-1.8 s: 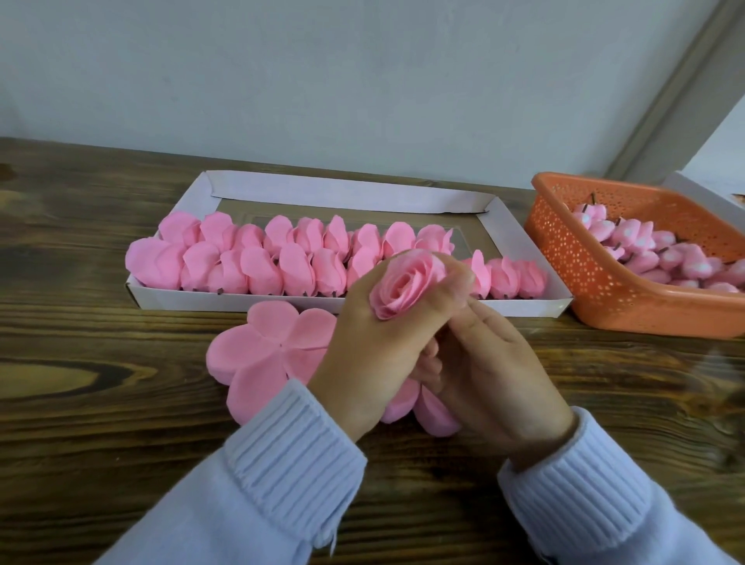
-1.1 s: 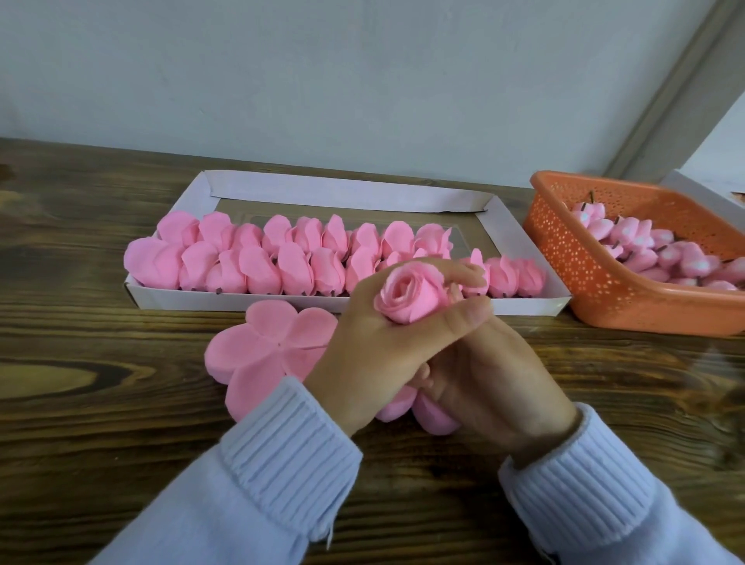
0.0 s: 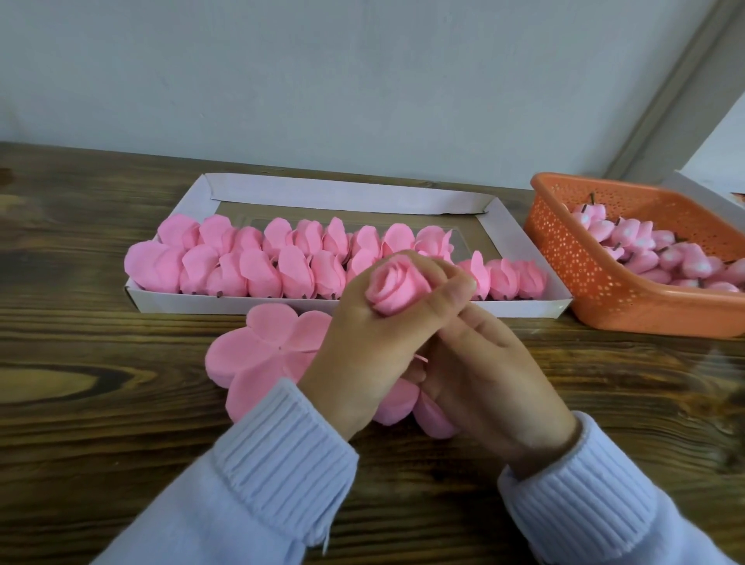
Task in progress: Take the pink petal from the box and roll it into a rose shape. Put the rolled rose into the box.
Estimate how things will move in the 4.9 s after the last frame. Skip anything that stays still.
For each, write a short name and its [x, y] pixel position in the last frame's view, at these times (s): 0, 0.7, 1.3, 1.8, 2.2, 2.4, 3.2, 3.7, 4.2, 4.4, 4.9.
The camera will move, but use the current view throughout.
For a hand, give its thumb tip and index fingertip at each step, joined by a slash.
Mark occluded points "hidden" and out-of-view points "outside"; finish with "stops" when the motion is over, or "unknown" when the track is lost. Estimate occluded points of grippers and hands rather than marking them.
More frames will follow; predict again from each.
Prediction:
pink foam rose: [398, 287] [404, 296] [396, 297] [388, 298] [416, 318] [426, 316] [464, 236] [454, 241] [464, 243] stops
left hand: [471, 289]/[463, 296] [473, 294]/[471, 306] [467, 281]/[458, 330] [438, 262]/[458, 292] [405, 255]/[437, 240] [398, 256]/[415, 229] [406, 284]/[406, 273] [406, 298]/[411, 286] [403, 307]/[404, 290] [394, 312]/[400, 290] [400, 310]/[403, 309]
right hand: [421, 303]/[388, 282] [420, 305]/[378, 307] [421, 312]/[384, 296] [400, 324]/[388, 277] [390, 329]/[394, 321] [391, 326]/[399, 333] [469, 228]/[463, 224] [451, 230]/[451, 241] [461, 216]/[464, 200] [514, 156]/[514, 142] [631, 279]/[620, 279]

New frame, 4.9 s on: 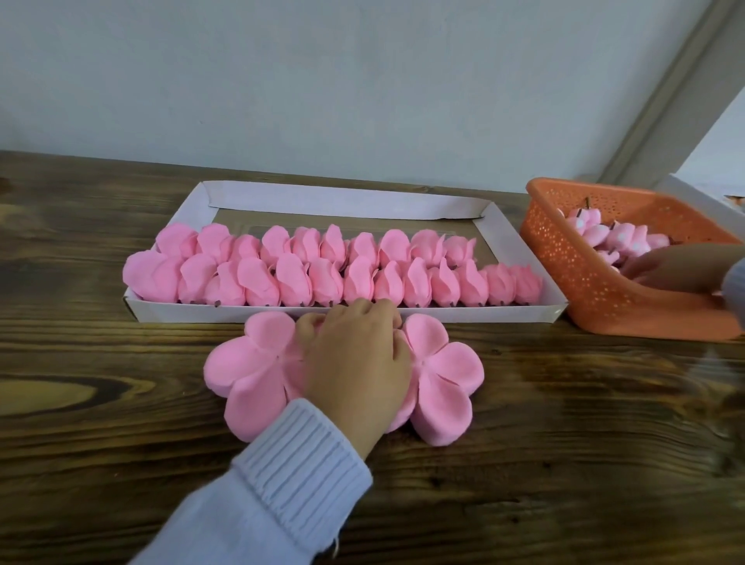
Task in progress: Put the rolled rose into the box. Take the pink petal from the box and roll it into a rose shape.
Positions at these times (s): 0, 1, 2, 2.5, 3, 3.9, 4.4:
pink five-lobed petal sheet: [423, 363] [424, 364] [433, 336] [428, 319] [450, 328] [450, 348] [416, 323]
pink bud with wire stem: hidden [590, 209] [505, 281] [522, 305] [522, 310] [512, 312] [525, 289]
left hand: [397, 318]/[400, 317] [396, 317]/[394, 311] [401, 282]/[388, 312] [378, 275]/[425, 284] [427, 282]/[470, 289] [444, 338]/[462, 337] [403, 303]/[423, 302]
right hand: [626, 283]/[615, 283] [591, 202]/[579, 200] [504, 277]/[489, 278] [482, 292]/[500, 307] [474, 308]/[500, 310] [451, 314]/[482, 293] [503, 274]/[538, 256]

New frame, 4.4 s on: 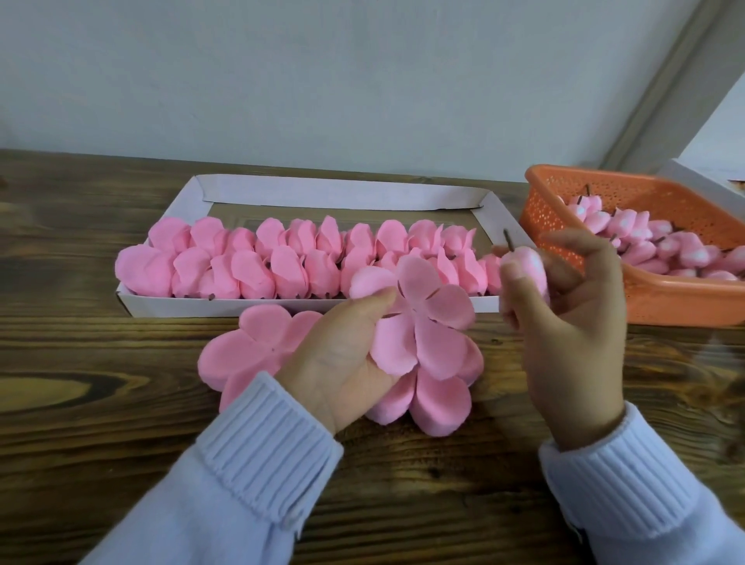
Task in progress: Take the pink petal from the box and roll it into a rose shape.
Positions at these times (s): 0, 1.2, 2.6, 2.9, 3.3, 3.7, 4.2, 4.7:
pink five-lobed petal sheet: [413, 312] [425, 307] [447, 320] [456, 319] [459, 319] [455, 323] [452, 324] [440, 305]
pink bud with wire stem: [524, 275] [442, 301] [409, 299] [431, 320] [437, 328] [440, 333] [429, 320] [410, 302]
left hand: [401, 293]/[421, 291] [438, 340]/[473, 290] [452, 309]/[466, 289] [467, 327]/[482, 320] [479, 329]/[489, 313] [485, 337]/[482, 307] [481, 322]/[505, 323] [462, 288]/[493, 281]
right hand: [502, 260]/[538, 241] [432, 317]/[436, 290] [466, 289]/[467, 294] [461, 293]/[467, 293] [466, 292]/[473, 291] [460, 299]/[469, 295] [481, 289]/[473, 276] [437, 324]/[457, 262]

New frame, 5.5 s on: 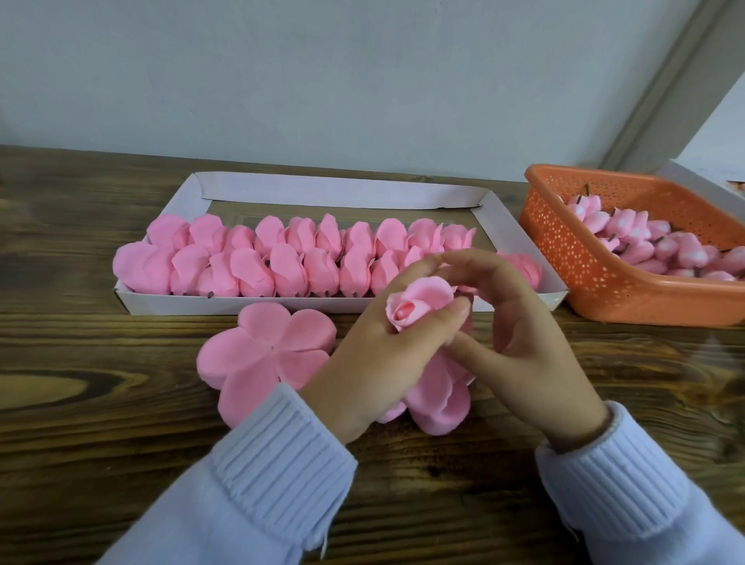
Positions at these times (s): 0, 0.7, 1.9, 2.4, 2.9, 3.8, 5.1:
pink five-lobed petal sheet: [428, 305] [419, 295] [431, 296] [448, 302] [438, 317] [427, 297] [419, 292]
pink bud with wire stem: [406, 311] [380, 296] [376, 299] [420, 304] [407, 319] [371, 295] [383, 305]
left hand: [474, 302]/[475, 265] [443, 275]/[458, 254] [437, 262]/[449, 300] [496, 340]/[503, 317] [481, 323]/[489, 317] [432, 255]/[462, 276] [456, 274]/[480, 306]
right hand: [427, 324]/[439, 257] [462, 288]/[465, 288] [433, 325]/[441, 282] [444, 314]/[420, 285] [442, 326]/[409, 302] [469, 292]/[461, 290] [429, 330]/[427, 286]

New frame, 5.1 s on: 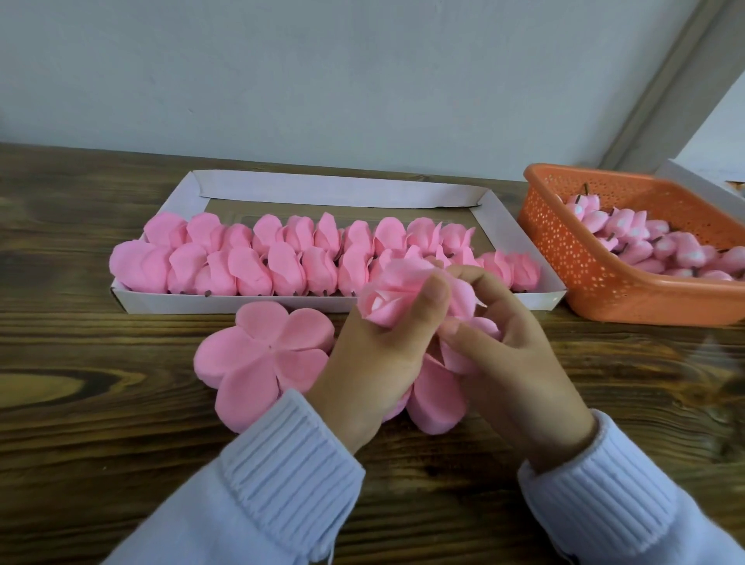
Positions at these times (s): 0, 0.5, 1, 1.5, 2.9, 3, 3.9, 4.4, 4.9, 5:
pink five-lobed petal sheet: [417, 291] [437, 316] [419, 303] [413, 291] [442, 319] [447, 322] [413, 294] [438, 317] [426, 311] [422, 306]
pink bud with wire stem: [381, 304] [412, 330] [397, 315] [387, 305] [427, 338] [434, 340] [383, 304] [420, 330] [408, 320] [404, 315]
left hand: [454, 273]/[478, 306] [492, 365]/[495, 341] [464, 312]/[481, 292] [463, 303]/[453, 254] [502, 362]/[507, 320] [504, 367]/[505, 316] [462, 285]/[480, 266] [508, 351]/[513, 295] [486, 313]/[504, 299] [485, 310]/[495, 281]
right hand: [426, 329]/[425, 285] [437, 328]/[399, 301] [440, 300]/[435, 294] [456, 292]/[461, 288] [450, 304]/[458, 310] [447, 302]/[460, 302] [447, 315]/[427, 286] [451, 315]/[397, 301] [450, 320]/[423, 289] [446, 321]/[437, 281]

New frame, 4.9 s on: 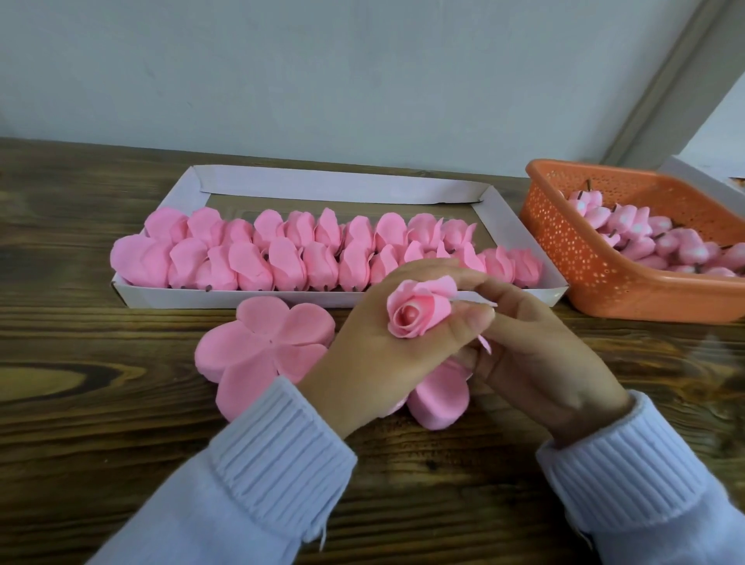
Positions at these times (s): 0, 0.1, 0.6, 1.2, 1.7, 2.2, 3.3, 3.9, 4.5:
pink five-lobed petal sheet: [427, 305] [423, 301] [418, 294] [436, 313] [417, 295] [413, 293] [397, 300] [410, 302] [414, 306]
pink bud with wire stem: [409, 315] [405, 310] [400, 304] [427, 324] [408, 307] [392, 304] [389, 298] [396, 300] [403, 301]
left hand: [487, 307]/[505, 293] [487, 304]/[496, 275] [480, 297]/[495, 285] [486, 342]/[496, 309] [477, 321]/[455, 306] [483, 307]/[469, 309] [480, 289]/[477, 313] [492, 299]/[492, 319] [487, 310]/[486, 323]
right hand: [451, 315]/[424, 284] [447, 316]/[438, 276] [463, 287]/[488, 260] [454, 295]/[482, 256] [458, 295]/[431, 299] [442, 299]/[428, 323] [421, 333]/[384, 300] [428, 314]/[385, 323] [422, 312]/[399, 350]

